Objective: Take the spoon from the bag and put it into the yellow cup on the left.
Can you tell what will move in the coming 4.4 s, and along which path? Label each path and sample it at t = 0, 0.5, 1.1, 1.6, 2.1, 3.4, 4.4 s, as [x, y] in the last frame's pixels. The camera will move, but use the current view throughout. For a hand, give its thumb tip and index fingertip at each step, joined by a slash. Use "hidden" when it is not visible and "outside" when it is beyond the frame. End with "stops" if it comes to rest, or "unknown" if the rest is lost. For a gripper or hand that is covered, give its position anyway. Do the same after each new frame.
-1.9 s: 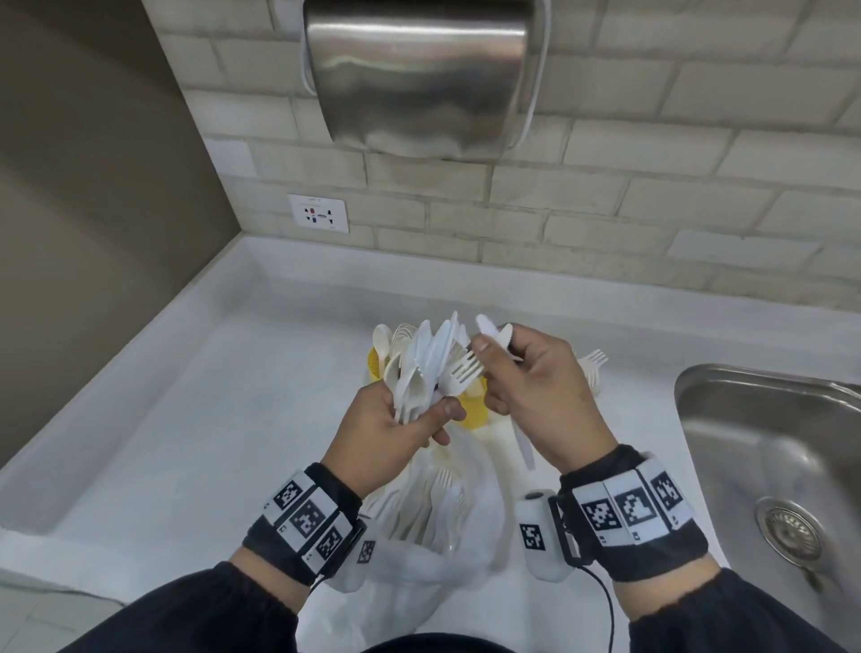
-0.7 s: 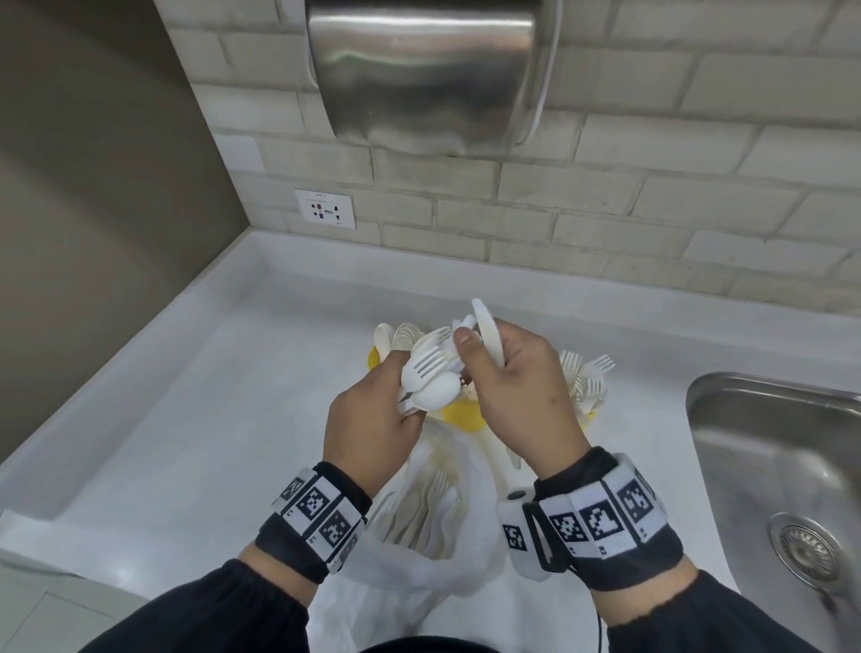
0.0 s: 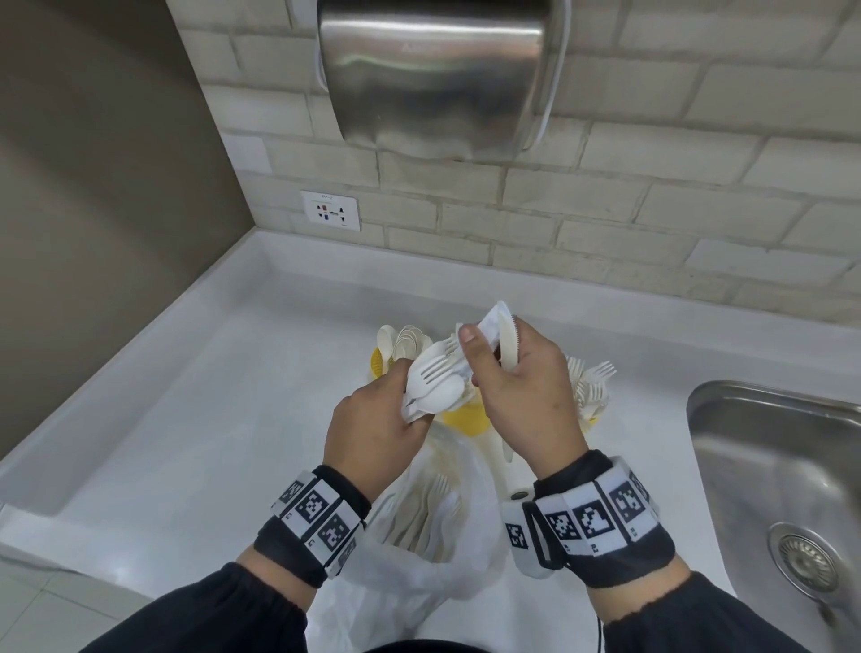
bunch of white plastic cutlery with spoons: [429, 385] [431, 384] [438, 393] [422, 379] [427, 386] [388, 392] [386, 373]
bunch of white plastic knives: [507, 346] [513, 335] [562, 322] [554, 291] [517, 280] [501, 318] hidden
left hand: [429, 404]/[421, 375] [443, 402]/[427, 373] [455, 407]/[446, 377] [458, 401]/[439, 408] [462, 416]/[447, 417] [446, 417]/[403, 429] [423, 405]/[415, 401]
right hand: [470, 326]/[474, 354] [474, 323]/[467, 357] [603, 288]/[562, 300] [498, 286]/[497, 297] [461, 292]/[465, 302] [479, 295]/[478, 340] [457, 322]/[466, 295]

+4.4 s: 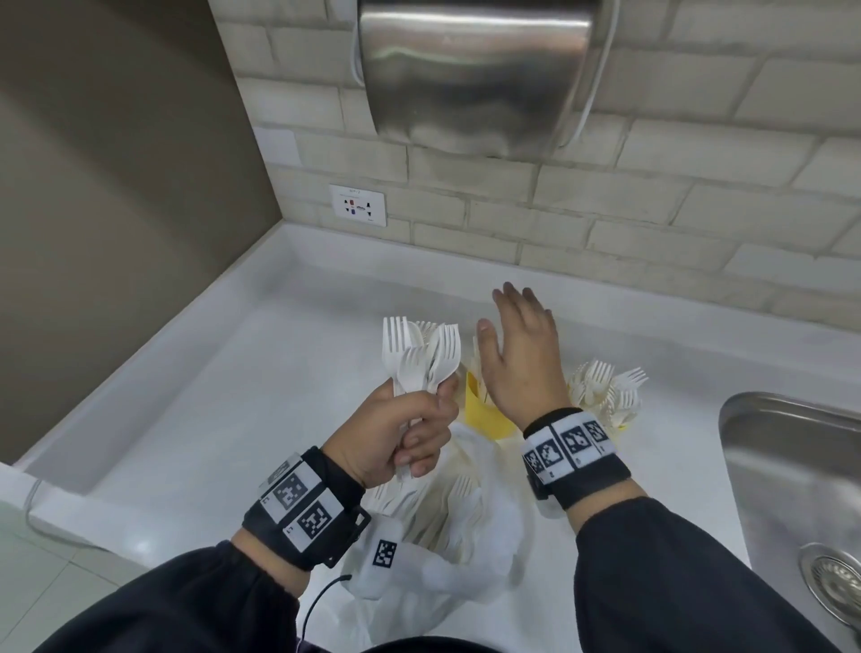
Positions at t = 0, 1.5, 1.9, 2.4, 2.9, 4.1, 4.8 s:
bunch of white plastic cutlery with spoons: [417, 372] [436, 372] [438, 374] [441, 367] [452, 364] [451, 373] [466, 384]
bunch of white plastic forks: hidden [540, 347] [540, 335] [524, 344] [538, 336] [534, 331] [534, 343]
left hand: [454, 405]/[446, 401] [464, 408]/[448, 403] [473, 408]/[452, 426] [474, 385]/[467, 335] [473, 384]/[453, 362] [470, 434]/[470, 406] [490, 431]/[474, 432]
right hand: [486, 322]/[496, 295] [497, 327]/[495, 318] [500, 316]/[509, 326] [485, 332]/[481, 334] [505, 321]/[509, 344] [489, 333]/[482, 351] [504, 314]/[486, 346]

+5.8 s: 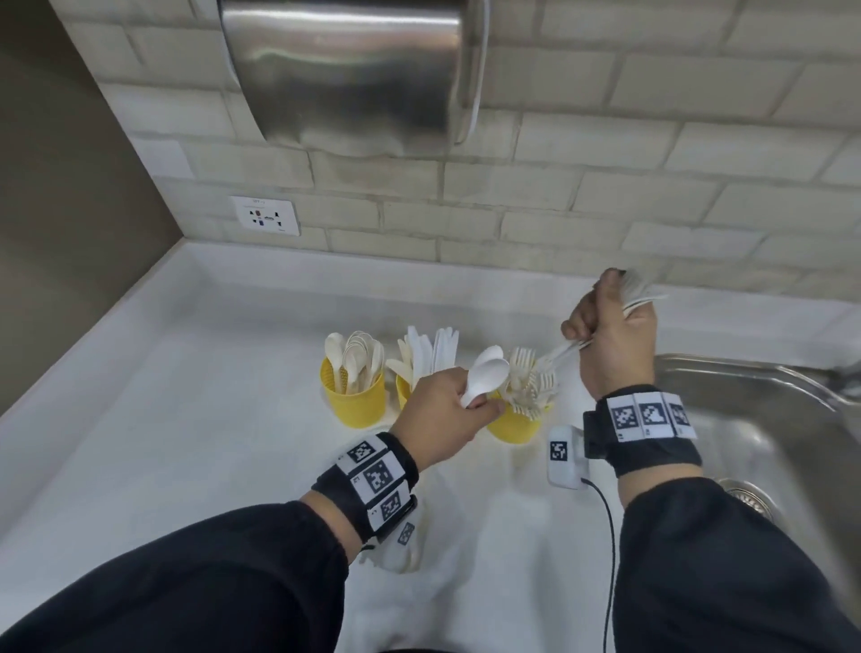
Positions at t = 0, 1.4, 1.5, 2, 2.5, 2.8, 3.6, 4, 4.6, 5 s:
bunch of white plastic cutlery with spoons: [478, 384] [481, 371] [479, 371] [475, 364] [449, 356] [439, 371] [418, 377] [408, 366] [383, 369] [368, 337]
bunch of white plastic forks: [599, 326] [553, 355] [549, 355] [521, 383] stops
left hand: [502, 404]/[465, 410] [499, 379]/[497, 376] [499, 379]/[499, 373] [499, 375]/[476, 391] [491, 376]/[449, 390] [486, 403]/[440, 414] [422, 387]/[422, 402] [400, 387]/[380, 422] [392, 380]/[377, 404] [327, 390]/[332, 380]
right hand: [606, 270]/[602, 295] [529, 340]/[531, 321] [522, 343]/[528, 333] [518, 351]/[524, 330] [525, 330]/[534, 310] [457, 346]/[440, 332] [431, 324]/[433, 341] [399, 345]/[408, 343] [374, 337]/[379, 347] [385, 271]/[389, 280]

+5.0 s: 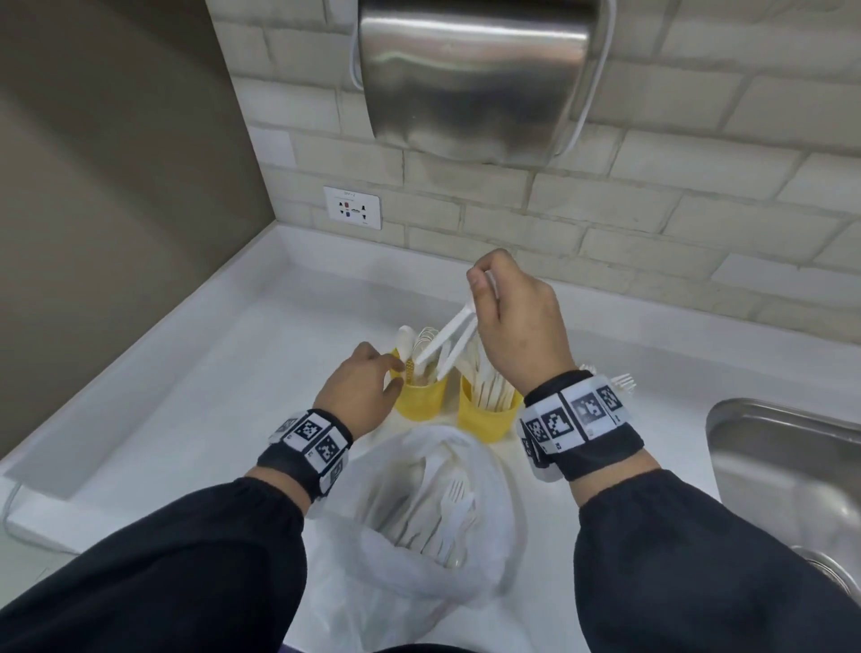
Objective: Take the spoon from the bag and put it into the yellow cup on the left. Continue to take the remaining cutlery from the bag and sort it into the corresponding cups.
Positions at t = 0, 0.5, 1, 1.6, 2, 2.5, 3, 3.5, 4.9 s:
bunch of white plastic cutlery with spoons: [452, 334] [422, 357] [427, 361] [433, 366] stops
white plastic bag: [420, 528] [420, 528] [420, 528] [419, 544] [426, 568] [428, 574] [427, 587] [437, 593] [468, 594]
bunch of mixed white plastic cutlery: [428, 506] [428, 506] [428, 506] [428, 506] [428, 506] [428, 506] [432, 519] [439, 509] [450, 515]
left hand: [396, 379]/[401, 371] [414, 384]/[417, 386] [408, 379]/[401, 377] [403, 559]/[391, 570] [399, 559]/[391, 543] [437, 565]/[407, 562] [460, 582]/[415, 570] [444, 570]/[419, 535] [433, 559]/[420, 541]
right hand: [480, 272]/[480, 282] [421, 330]/[429, 337] [406, 346]/[418, 308] [437, 572]/[428, 587] [453, 571]/[481, 605] [439, 554]/[463, 560] [462, 537]/[469, 578] [480, 552]/[471, 518] [494, 488]/[483, 496]

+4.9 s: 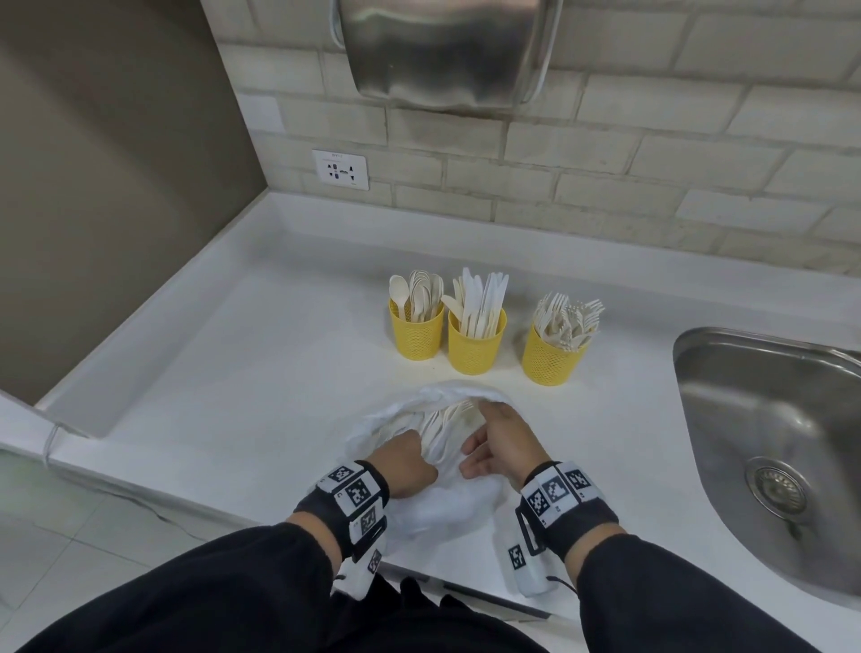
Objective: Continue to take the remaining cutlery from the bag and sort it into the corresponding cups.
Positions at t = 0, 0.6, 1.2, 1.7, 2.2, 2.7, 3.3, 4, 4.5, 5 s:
bunch of mixed white plastic cutlery: [444, 431] [464, 419] [453, 331] [467, 311] [458, 295] [464, 292] [467, 294] [461, 288] [455, 296] [459, 286]
bunch of white and cream plastic knives: hidden hidden hidden hidden hidden hidden hidden [537, 220] [489, 245] [505, 237]
left hand: [430, 465]/[418, 454] [454, 460]/[457, 431] [491, 316]/[483, 326] [507, 324]/[506, 303] [502, 307]/[495, 320] [499, 313]/[480, 320] [504, 317]/[484, 323] [490, 308]/[484, 314] [483, 308]/[491, 299] [487, 307]/[489, 301]
right hand: [481, 401]/[472, 411] [492, 372]/[467, 369] [489, 344]/[449, 368] [487, 315]/[451, 308] [496, 306]/[473, 314] [531, 217]/[522, 183] [476, 243]/[479, 240] [489, 234]/[498, 211] [461, 257]/[458, 246] [469, 237]/[467, 236]

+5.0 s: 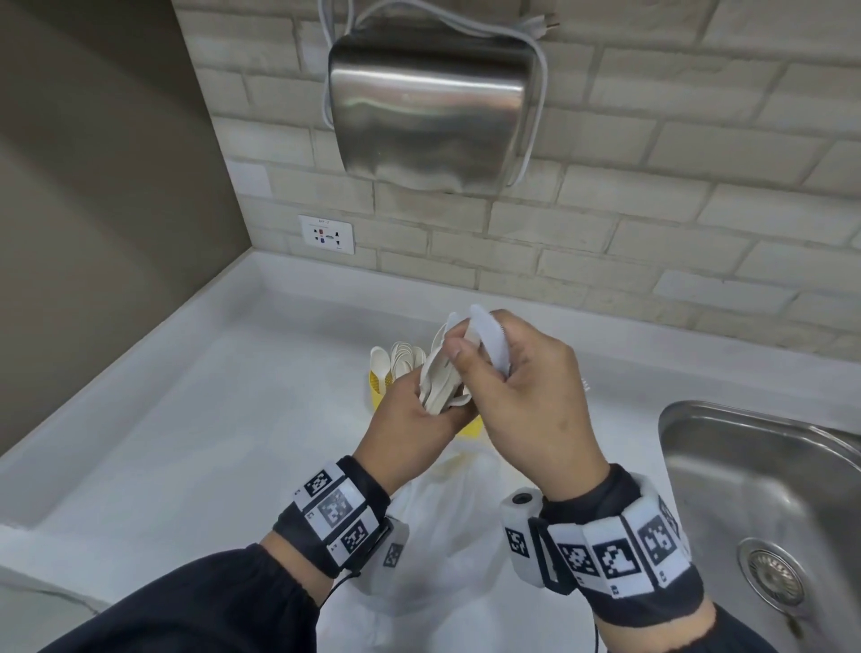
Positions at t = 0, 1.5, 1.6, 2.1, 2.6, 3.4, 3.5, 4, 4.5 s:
bunch of mixed white plastic cutlery: [441, 377] [457, 381] stops
bunch of white and cream plastic knives: [490, 343] [545, 330] [566, 329] [547, 343] [576, 317] [549, 349] [543, 347] [561, 342] [616, 332]
left hand: [470, 402]/[473, 400] [485, 397]/[464, 398] [484, 401]/[463, 403] [484, 398]/[469, 395] [482, 402]/[464, 402] [485, 412]/[471, 415] [484, 412]/[470, 415] [488, 416]/[468, 421] [474, 401]/[466, 402]
right hand: [453, 341]/[451, 340] [496, 333]/[498, 337] [509, 325]/[511, 334] [498, 342]/[505, 352] [555, 309]/[547, 329] [499, 345]/[495, 357] [498, 341]/[494, 355] [526, 316]/[511, 334] [584, 303]/[574, 303]

